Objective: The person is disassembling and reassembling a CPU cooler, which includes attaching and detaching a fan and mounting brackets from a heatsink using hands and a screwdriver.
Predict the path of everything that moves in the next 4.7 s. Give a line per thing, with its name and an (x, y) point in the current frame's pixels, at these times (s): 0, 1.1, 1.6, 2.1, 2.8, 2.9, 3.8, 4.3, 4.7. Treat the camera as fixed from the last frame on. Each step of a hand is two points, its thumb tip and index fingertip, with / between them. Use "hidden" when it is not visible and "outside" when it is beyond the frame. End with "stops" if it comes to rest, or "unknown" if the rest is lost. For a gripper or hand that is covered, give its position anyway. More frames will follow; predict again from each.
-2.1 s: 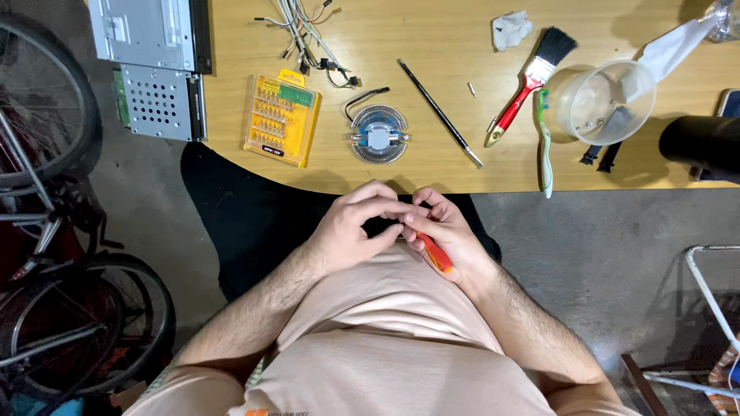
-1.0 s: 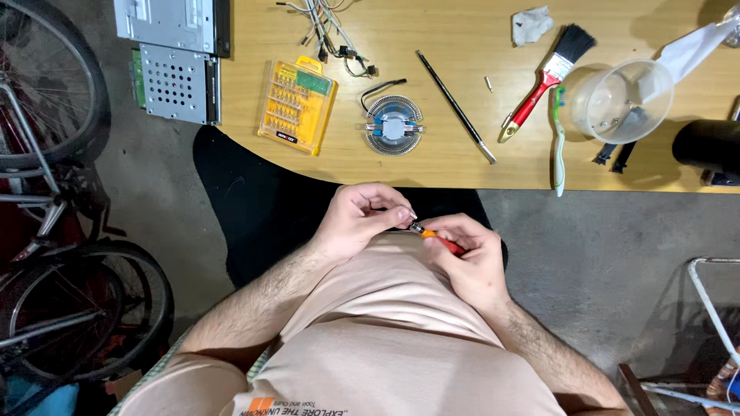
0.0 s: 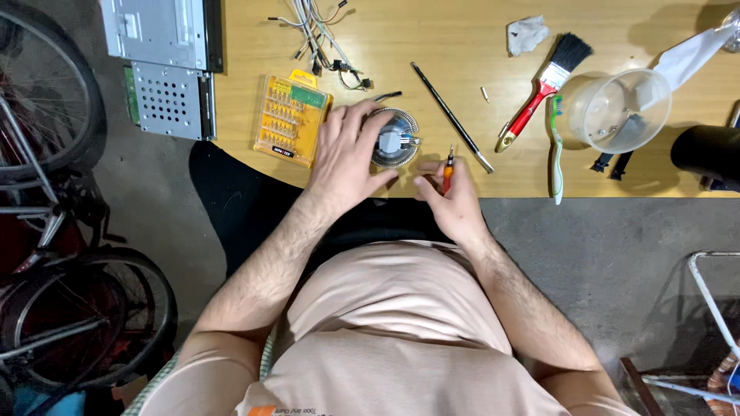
red and orange screwdriver: (447, 174) (412, 139) (415, 157) (417, 163) (409, 185) (406, 183) (371, 188) (379, 186) (423, 256)
round CPU cooler with finned heatsink and blue fan: (391, 138) (383, 148) (386, 164) (390, 174) (386, 194) (384, 197) (339, 191) (339, 191) (358, 227)
left hand: (391, 171)/(390, 113) (302, 182)/(350, 177) (319, 186)/(360, 181) (343, 198)/(366, 203) (343, 196)/(375, 194) (345, 197)/(375, 194) (354, 225)/(322, 163) (351, 235)/(343, 174) (362, 270)/(342, 207)
right hand: (418, 178)/(437, 175) (389, 176)/(404, 144) (392, 192)/(408, 161) (397, 200)/(409, 167) (386, 225)/(400, 188) (384, 226)/(399, 191) (340, 222)/(353, 182) (342, 234)/(364, 186) (417, 259)/(417, 252)

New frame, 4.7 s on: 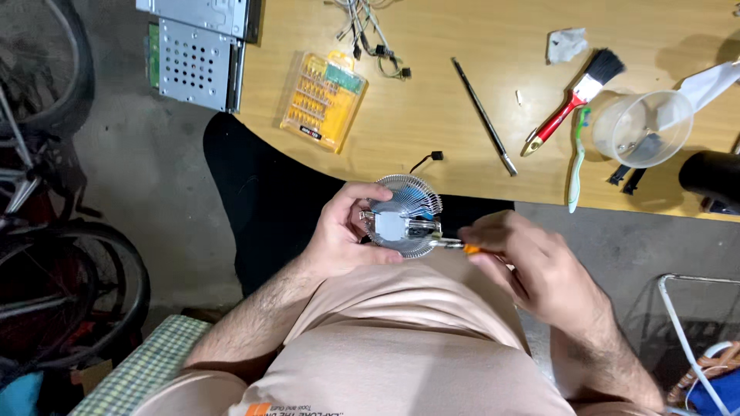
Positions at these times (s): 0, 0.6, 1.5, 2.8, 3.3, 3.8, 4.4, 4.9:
red and orange screwdriver: (476, 248) (501, 263) (505, 256) (504, 284) (495, 283) (496, 287) stops
round CPU cooler with finned heatsink and blue fan: (402, 216) (426, 237) (439, 239) (439, 256) (432, 249) (436, 255) stops
left hand: (401, 260)/(386, 194) (425, 284)/(410, 219) (445, 281)/(434, 218) (442, 301)/(434, 242) (433, 294)/(425, 231) (433, 300)/(438, 229) stops
right hand: (470, 251)/(470, 244) (499, 266)/(497, 263) (506, 254)/(503, 246) (511, 276)/(494, 284) (494, 290)/(489, 280) (494, 290)/(492, 278) (494, 293)/(489, 281) (490, 290)/(496, 282)

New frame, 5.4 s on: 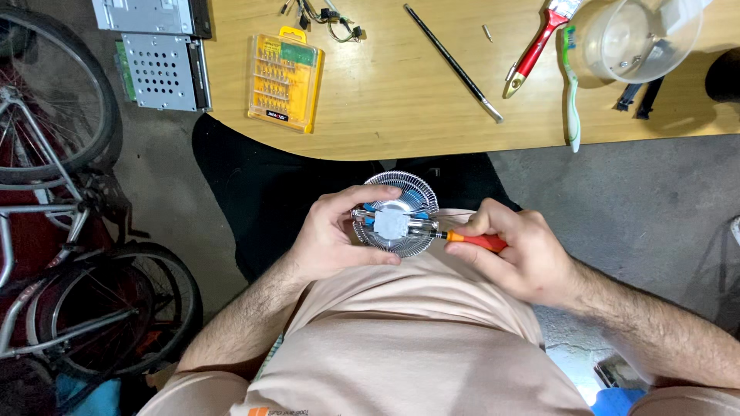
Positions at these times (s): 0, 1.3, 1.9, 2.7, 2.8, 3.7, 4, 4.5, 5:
red and orange screwdriver: (467, 239) (492, 228) (507, 232) (464, 175) (469, 170) (490, 193) (487, 194) (478, 163) (479, 171)
round CPU cooler with finned heatsink and blue fan: (395, 214) (393, 244) (372, 254) (388, 227) (392, 224) (397, 216) (398, 215) (407, 178) (408, 179)
left hand: (399, 265)/(394, 195) (378, 293)/(381, 235) (342, 312)/(373, 214) (377, 272)/(415, 215) (383, 269)/(414, 171) (362, 235)/(374, 200) (360, 223)/(376, 195) (402, 252)/(357, 139) (421, 236)/(395, 163)
right hand: (457, 247)/(467, 236) (455, 241)/(477, 245) (449, 244)/(485, 251) (419, 241)/(455, 195) (421, 228)/(461, 192) (408, 260)/(471, 207) (408, 257)/(466, 212) (422, 202)/(468, 180) (418, 213)/(469, 184)

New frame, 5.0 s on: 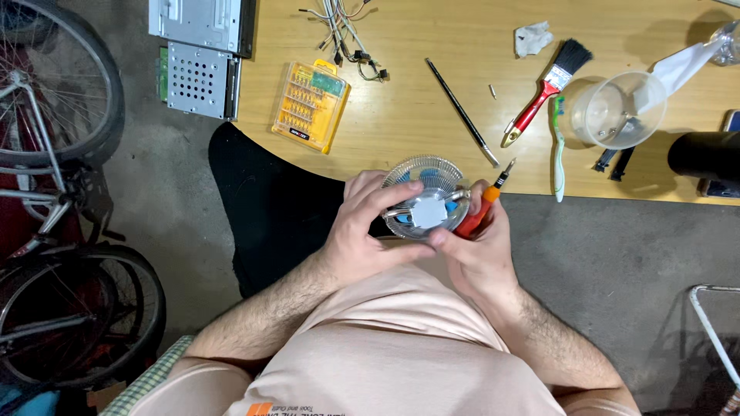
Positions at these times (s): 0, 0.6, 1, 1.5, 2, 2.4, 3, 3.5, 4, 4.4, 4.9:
red and orange screwdriver: (486, 201) (487, 235) (496, 209) (553, 154) (574, 69) (569, 53) (569, 52) (565, 52) (565, 50) (566, 57) (549, 131)
round CPU cooler with finned heatsink and blue fan: (424, 200) (414, 226) (392, 215) (398, 196) (403, 164) (409, 144) (403, 146) (406, 150) (406, 148) (405, 155) (409, 173)
left hand: (431, 251)/(419, 182) (395, 272)/(404, 190) (384, 263)/(385, 183) (395, 242)/(392, 171) (394, 197)/(393, 142) (400, 175)/(399, 125) (390, 176)/(391, 125) (396, 183)/(396, 129) (395, 180)/(395, 129) (395, 189)/(393, 131) (412, 220)/(397, 148)
right hand: (430, 231)/(474, 212) (417, 275)/(472, 245) (509, 199)/(489, 212) (536, 148)/(548, 144) (568, 62)/(578, 65) (558, 42)/(577, 54) (558, 40)/(575, 53) (555, 43)/(574, 53) (553, 43)/(574, 51) (554, 48)/(573, 56) (547, 133)/(556, 124)

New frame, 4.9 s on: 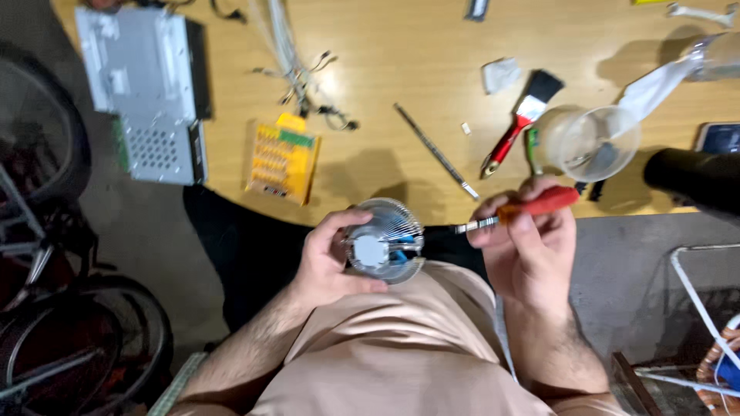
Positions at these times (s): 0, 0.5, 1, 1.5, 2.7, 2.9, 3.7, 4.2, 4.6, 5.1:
red and orange screwdriver: (523, 208) (467, 307) (454, 328) (481, 296) (498, 156) (509, 193) (501, 233) (430, 153) (430, 155) (443, 195)
round CPU cooler with finned heatsink and blue fan: (384, 242) (380, 304) (372, 324) (385, 306) (387, 223) (383, 232) (387, 267) (367, 251) (362, 247) (362, 247)
left hand: (390, 291)/(369, 216) (372, 359)/(365, 272) (366, 378)/(366, 288) (380, 357)/(384, 266) (387, 262)/(378, 189) (380, 277)/(372, 200) (393, 316)/(380, 237) (374, 289)/(358, 220) (365, 285)/(350, 216) (364, 286)/(349, 216)
right hand: (519, 215)/(529, 195) (454, 325)/(476, 286) (439, 346)/(465, 303) (469, 311)/(480, 279) (462, 170)/(490, 151) (463, 215)/(501, 187) (436, 245)/(469, 234) (418, 167)/(430, 156) (418, 165)/(422, 156) (440, 195)/(455, 200)

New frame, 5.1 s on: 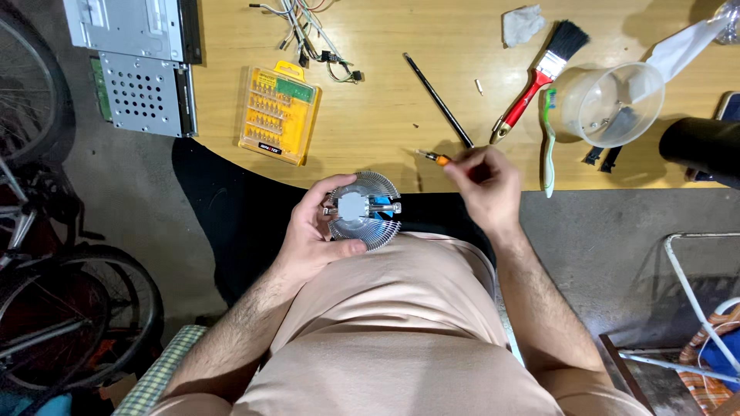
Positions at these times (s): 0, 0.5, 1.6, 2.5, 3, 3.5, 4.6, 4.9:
red and orange screwdriver: (447, 162) (439, 146) (435, 137) (432, 141) stops
right hand: (444, 162)/(460, 167) (438, 149)/(440, 145) (430, 141)/(435, 135) (426, 144)/(427, 135) (429, 144)/(417, 128) (426, 147)/(426, 125) (427, 147)/(418, 126) (426, 148)/(422, 119)

